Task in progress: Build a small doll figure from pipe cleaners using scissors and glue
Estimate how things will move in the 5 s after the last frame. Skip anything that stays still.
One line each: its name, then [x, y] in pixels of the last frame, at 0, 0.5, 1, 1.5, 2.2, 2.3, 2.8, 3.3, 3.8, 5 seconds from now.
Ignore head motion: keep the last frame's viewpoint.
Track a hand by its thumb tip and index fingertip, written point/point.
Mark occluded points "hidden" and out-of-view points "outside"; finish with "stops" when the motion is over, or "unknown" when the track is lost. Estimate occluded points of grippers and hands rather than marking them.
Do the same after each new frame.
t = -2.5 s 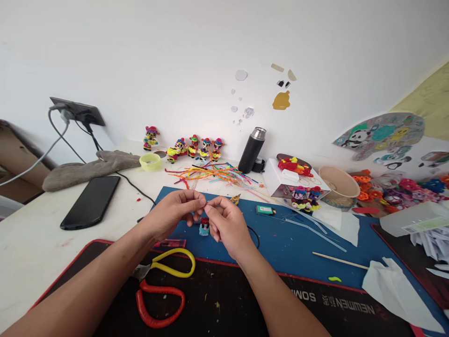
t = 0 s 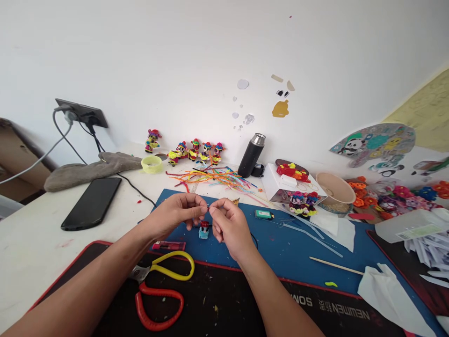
scissors with red and yellow handles: [152, 281] [152, 281] [152, 281] [152, 281] [150, 281] [151, 279] [152, 283] [199, 244] [205, 224] [210, 234]
tiny pipe cleaner piece: [208, 208] [207, 208] [208, 208] [193, 195] [190, 192] [190, 191] [187, 190] [164, 173] [193, 188] [191, 189]
left hand: [213, 213]/[205, 213] [211, 212]/[204, 213] [212, 214]/[205, 213] [201, 196]/[195, 200] [196, 192]/[191, 196] [195, 192]/[190, 196] [194, 192]/[187, 196] [164, 169]/[159, 182] [191, 184]/[193, 189] [193, 187]/[189, 195]
right hand: [210, 205]/[212, 212] [208, 206]/[211, 213] [209, 206]/[212, 212] [191, 222]/[195, 228] [154, 308]/[162, 279] [156, 302]/[162, 275] [160, 312]/[158, 289] [208, 251]/[202, 238] [207, 224]/[197, 215] [203, 225]/[191, 228]

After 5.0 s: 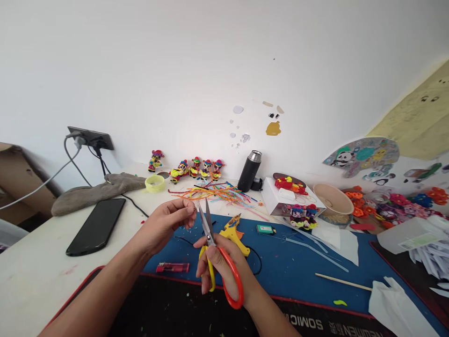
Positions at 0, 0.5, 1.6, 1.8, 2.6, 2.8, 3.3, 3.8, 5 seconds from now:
tiny pipe cleaner piece: [195, 209] [199, 212] [200, 215] [200, 216] [202, 217] [202, 216] [198, 210] [200, 213] [204, 220]
left hand: [197, 207]/[193, 214] [202, 213]/[197, 219] [204, 214]/[197, 221] [204, 214]/[197, 221] [207, 216]/[200, 221] [206, 214]/[200, 221] [204, 208]/[196, 216] [205, 211]/[197, 216] [202, 219]/[200, 222]
right hand: [208, 244]/[195, 247] [203, 243]/[196, 252] [195, 252]/[198, 256] [194, 251]/[199, 256] [194, 250]/[205, 263] [195, 248]/[200, 259] [205, 247]/[196, 252] [202, 244]/[198, 257] [199, 250]/[201, 263]

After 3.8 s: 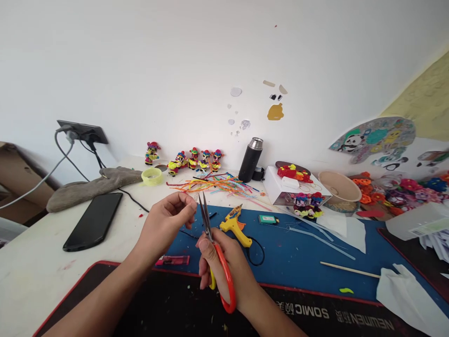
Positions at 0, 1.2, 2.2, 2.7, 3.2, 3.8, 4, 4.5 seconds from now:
scissors with red and yellow handles: [214, 250] [215, 250] hidden hidden hidden [195, 264] [176, 284] [130, 312]
tiny pipe cleaner piece: [197, 205] [202, 212] [204, 212] [204, 213] [204, 213] [175, 193] [177, 199] [190, 205]
left hand: [202, 202]/[194, 208] [199, 211]/[198, 214] [201, 213]/[200, 216] [201, 214]/[200, 217] [203, 213]/[201, 216] [174, 192]/[172, 195] [178, 197]/[175, 201] [194, 202]/[189, 212]

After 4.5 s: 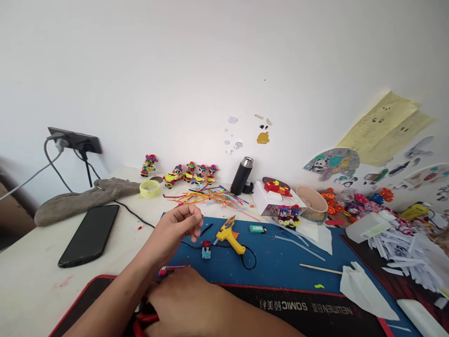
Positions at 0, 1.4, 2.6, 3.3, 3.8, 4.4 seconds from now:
scissors with red and yellow handles: [142, 318] [153, 311] stops
tiny pipe cleaner piece: [201, 215] [213, 226] [214, 227] [215, 227] [214, 227] [211, 229]
left hand: [206, 213]/[200, 221] [216, 223]/[208, 229] [217, 227]/[211, 232] [219, 228]/[212, 233] [218, 225]/[211, 231] [216, 228]/[206, 236]
right hand: [139, 336]/[148, 306] [217, 221]/[215, 228] [216, 224]/[217, 228] [216, 223]/[217, 228] [215, 223]/[216, 230] [211, 228]/[213, 233]

